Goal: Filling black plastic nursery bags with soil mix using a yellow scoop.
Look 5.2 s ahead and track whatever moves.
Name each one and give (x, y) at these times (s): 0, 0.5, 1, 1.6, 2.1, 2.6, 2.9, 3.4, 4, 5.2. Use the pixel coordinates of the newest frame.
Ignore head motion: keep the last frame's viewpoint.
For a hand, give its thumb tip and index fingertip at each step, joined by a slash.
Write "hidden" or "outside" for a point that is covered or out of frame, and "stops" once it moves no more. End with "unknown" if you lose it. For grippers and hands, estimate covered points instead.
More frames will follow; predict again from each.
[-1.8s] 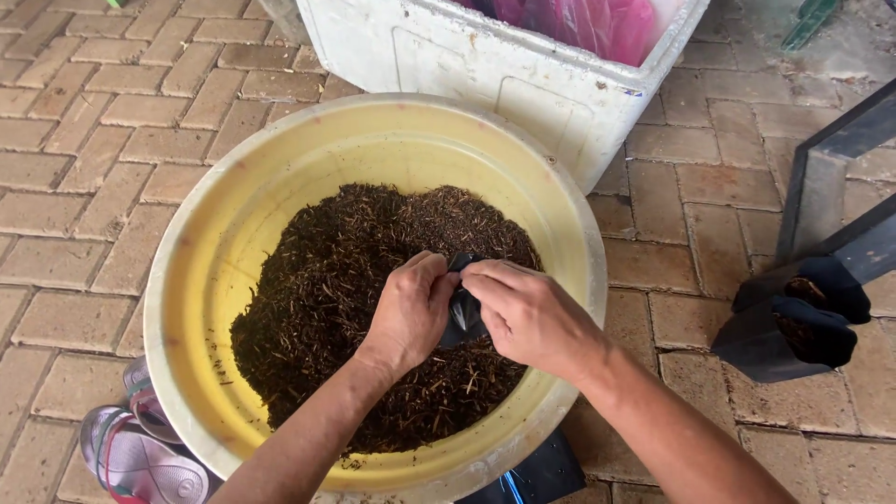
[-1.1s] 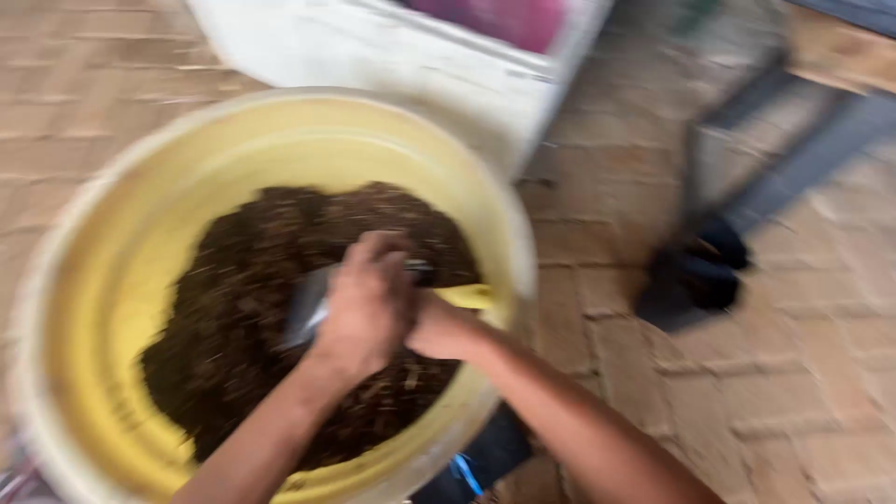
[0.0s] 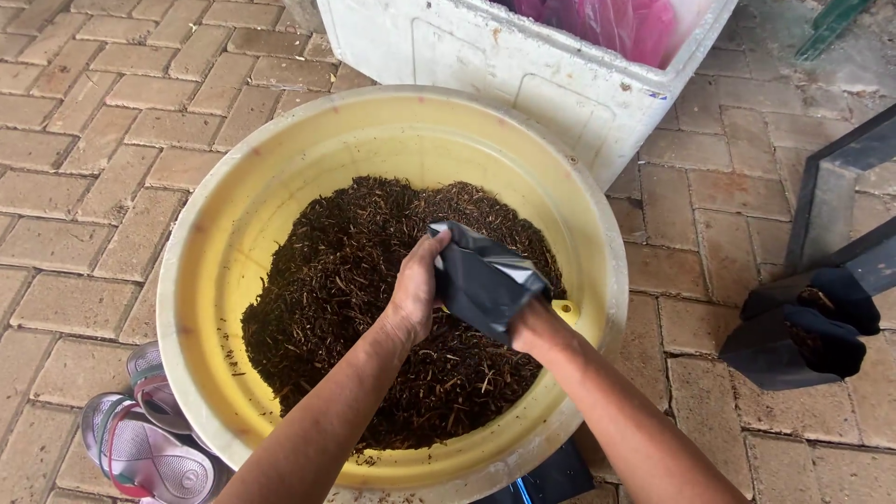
black plastic nursery bag: (483, 280) (461, 288) (453, 289) (415, 264) (274, 228) (280, 232) (296, 235) (303, 213) (314, 230) (351, 252)
yellow plastic scoop: (560, 309) (560, 309) (520, 305) (492, 302) (446, 224) (442, 303) (457, 259) (446, 302) (462, 336) (490, 286)
left hand: (440, 229)/(458, 237) (410, 226)/(439, 243) (404, 223)/(434, 245) (344, 224)/(380, 230) (206, 225)/(244, 212) (199, 233)/(253, 217) (208, 235)/(260, 216) (225, 232)/(270, 211) (224, 224)/(262, 222) (292, 233)/(334, 237)
right hand: (460, 321)/(454, 303) (439, 308)/(439, 280) (443, 338)/(435, 287) (530, 328)/(548, 313) (502, 241)/(473, 218) (491, 298)/(456, 294) (500, 263)/(484, 259) (468, 320)/(462, 320) (466, 349)/(462, 333) (490, 295)/(506, 294)

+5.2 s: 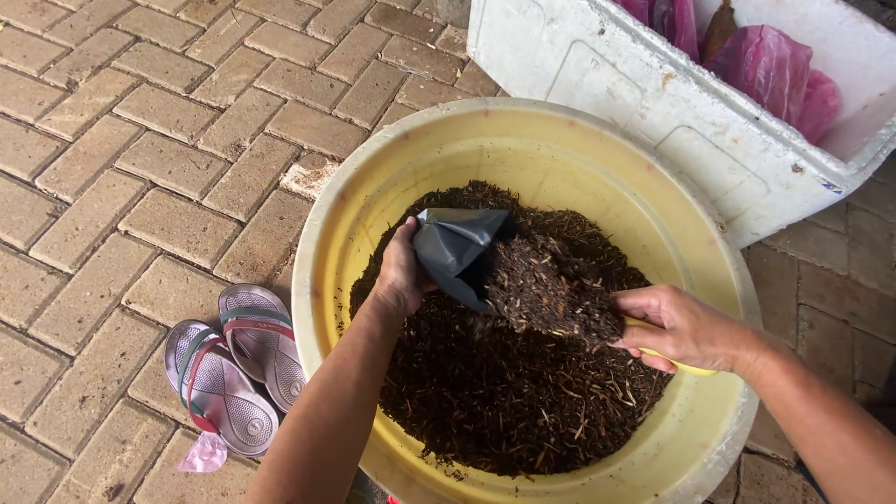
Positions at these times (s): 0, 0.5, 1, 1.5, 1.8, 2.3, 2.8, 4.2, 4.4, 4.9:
black plastic nursery bag: (458, 252) (484, 250) (481, 236) (456, 198) (465, 203) (416, 178) (456, 217) (490, 239) (486, 232) (533, 197)
yellow plastic scoop: (616, 333) (571, 276) (569, 232) (576, 304) (546, 350) (549, 348) (690, 314) (656, 267) (583, 323) (578, 343)
left hand: (410, 219)/(443, 232) (432, 232)/(458, 243) (434, 235)/(459, 249) (400, 221)/(437, 225) (403, 212)/(440, 215) (360, 209)/(397, 199) (399, 217)/(435, 219) (433, 249)/(459, 247) (428, 243)/(456, 237) (462, 229)/(497, 219)
right hand: (609, 341)/(624, 344) (562, 288)/(583, 299) (660, 274)/(633, 240) (610, 322)/(602, 300) (567, 372)/(558, 372) (555, 358)/(558, 370) (703, 324)/(700, 334) (686, 308)/(692, 278) (630, 325)/(628, 309) (597, 191)/(587, 207)

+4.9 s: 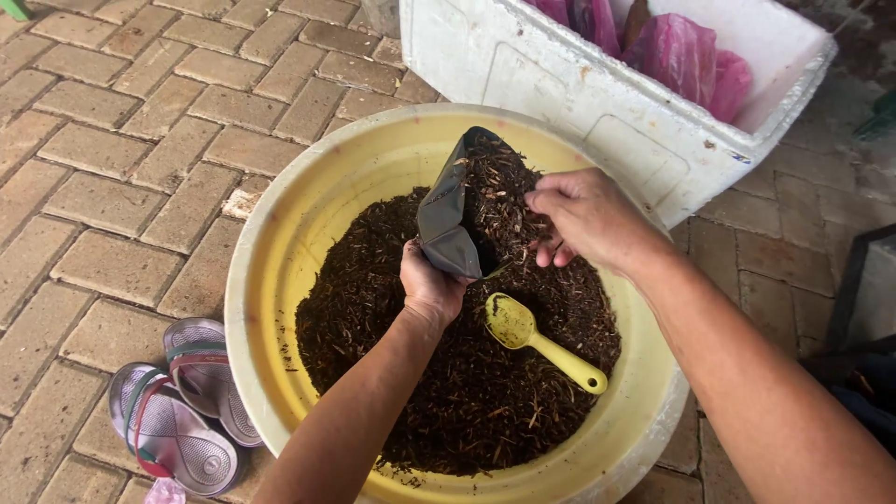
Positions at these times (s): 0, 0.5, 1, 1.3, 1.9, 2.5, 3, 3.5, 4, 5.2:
black plastic nursery bag: (476, 204) (491, 223) (487, 235) (490, 229) (506, 226) (662, 246) (850, 479) (820, 487) (829, 485) (828, 484)
left hand: (415, 242)/(448, 229) (444, 250)/(486, 235) (442, 268)/(461, 266) (448, 265)/(479, 256) (454, 259)/(481, 248) (538, 263)/(484, 218) (812, 436)/(782, 423) (776, 435)/(771, 445) (791, 427)/(783, 432) (801, 435)/(809, 440)
right hand: (529, 195)/(523, 210) (545, 188)/(546, 207) (535, 215)/(543, 234) (551, 224)/(560, 244) (565, 216)/(563, 232) (741, 256)/(709, 241) outside/(885, 495) outside (860, 501)/outside (862, 488)/(854, 483)

